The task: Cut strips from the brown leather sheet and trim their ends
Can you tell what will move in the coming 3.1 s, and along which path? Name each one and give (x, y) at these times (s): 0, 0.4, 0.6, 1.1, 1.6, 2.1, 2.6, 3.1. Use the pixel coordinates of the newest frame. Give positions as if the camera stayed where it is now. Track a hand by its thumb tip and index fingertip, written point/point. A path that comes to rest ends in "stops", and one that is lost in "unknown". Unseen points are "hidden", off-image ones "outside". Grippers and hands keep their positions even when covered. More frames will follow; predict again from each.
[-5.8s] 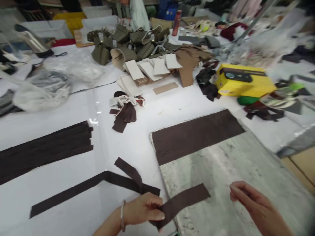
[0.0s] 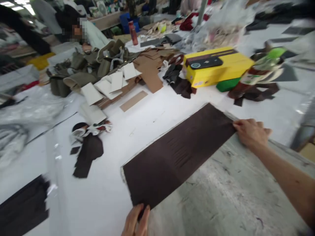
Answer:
brown leather strip: (194, 168) (191, 168) (189, 173) hidden hidden hidden hidden hidden
right hand: (234, 125)/(233, 126) (236, 133)/(229, 132) (201, 181)/(199, 174) outside outside outside outside/(188, 233) outside

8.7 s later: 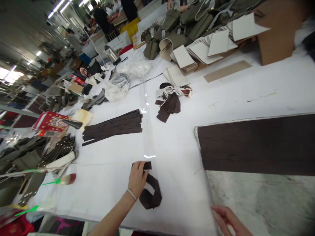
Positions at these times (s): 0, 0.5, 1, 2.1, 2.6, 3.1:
brown leather strip: (154, 187) (150, 193) (130, 189) (138, 198) (222, 209) (255, 206)
left hand: (146, 170)/(146, 162) (141, 167)/(142, 169) (126, 168)/(121, 173) (127, 176)/(131, 164) (161, 154)/(162, 151) (190, 147)/(192, 151)

